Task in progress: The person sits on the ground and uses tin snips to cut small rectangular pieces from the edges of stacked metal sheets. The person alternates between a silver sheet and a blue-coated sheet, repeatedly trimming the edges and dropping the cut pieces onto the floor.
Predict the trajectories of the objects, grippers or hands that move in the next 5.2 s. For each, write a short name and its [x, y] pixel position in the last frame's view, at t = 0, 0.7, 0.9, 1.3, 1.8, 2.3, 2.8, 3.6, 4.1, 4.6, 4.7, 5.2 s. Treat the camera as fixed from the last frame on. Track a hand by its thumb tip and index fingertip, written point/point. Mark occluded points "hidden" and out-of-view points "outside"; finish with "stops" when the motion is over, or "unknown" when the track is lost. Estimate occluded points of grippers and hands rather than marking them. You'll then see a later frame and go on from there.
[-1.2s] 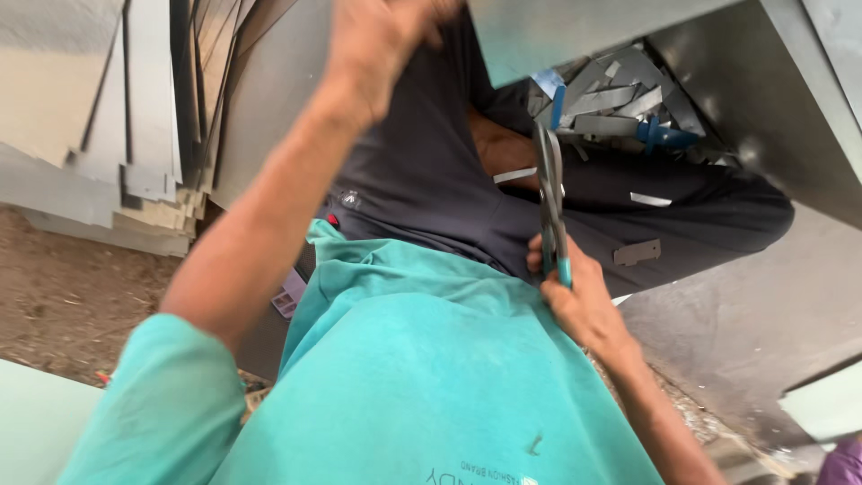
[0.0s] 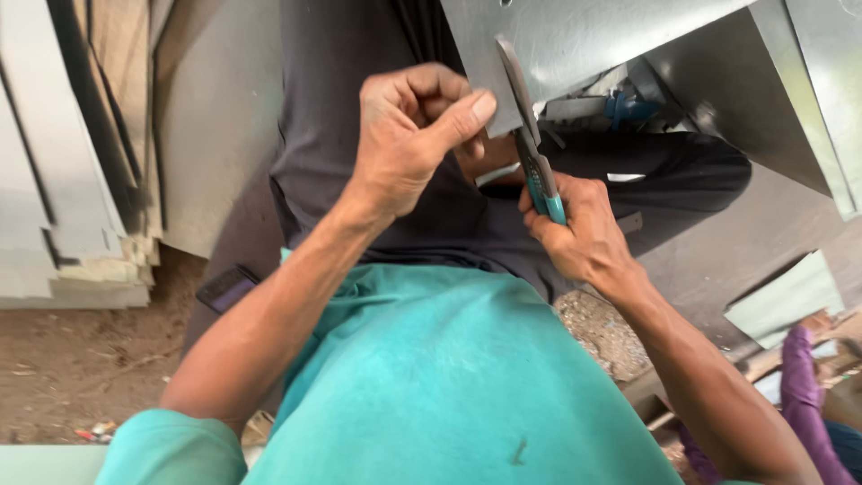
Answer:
tin snips with teal handles: [532, 151] [512, 126] [560, 183] [587, 158] [580, 79] [553, 138] [554, 243] [563, 230] [530, 189] [535, 177] [538, 205] [528, 262]
large silver metal sheet: [579, 40] [569, 16] [587, 10] outside outside [485, 45] [569, 98] [558, 100] [536, 113] [549, 112] [539, 53] outside
small rectangular metal strip: hidden [406, 27] [441, 27] hidden hidden hidden hidden hidden hidden hidden hidden hidden
left hand: [485, 105]/[477, 116] [399, 65]/[387, 39] [429, 56]/[421, 20] [515, 50]/[482, 102] [425, 65]/[432, 50] [440, 18]/[424, 48] [646, 197]/[640, 186] [636, 194]/[630, 187] [528, 143]/[528, 126] [560, 152]/[550, 133] [585, 132]/[561, 116] [589, 111]/[570, 85]
right hand: [544, 217]/[530, 208] [528, 199]/[517, 176] [570, 245]/[551, 212] [605, 214]/[579, 181] [626, 148]/[592, 125] [575, 223]/[539, 190] [527, 295]/[526, 247] [534, 268]/[530, 246] [539, 257]/[524, 237] [553, 248]/[543, 235] [551, 281]/[547, 262] [605, 216]/[613, 194]

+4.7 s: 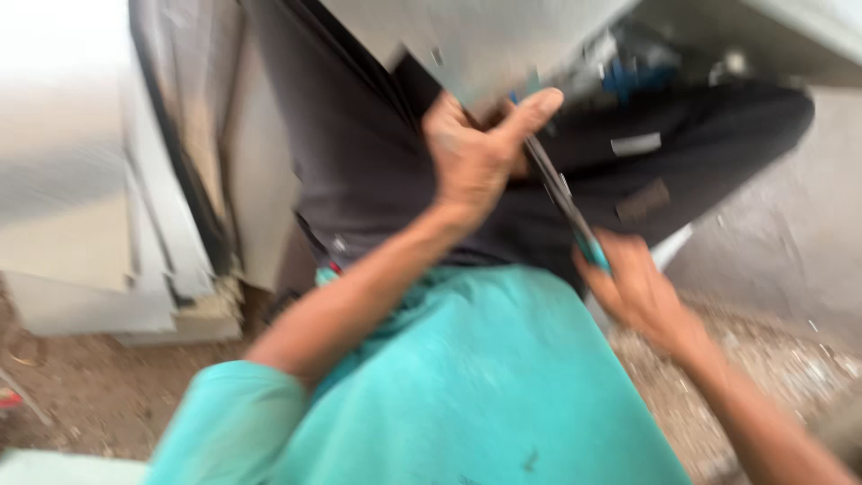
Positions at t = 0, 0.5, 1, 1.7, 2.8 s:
tin snips with teal handles: [562, 195] [565, 257] stops
large silver metal sheet: [478, 40] outside outside outside outside
left hand: [531, 93]/[510, 87] [541, 75]/[521, 60] [329, 41]/[369, 10] outside [679, 63]/[679, 49]
right hand: [594, 273]/[583, 252] [612, 182]/[624, 159] [521, 75]/[511, 89] [760, 162]/[748, 143] outside

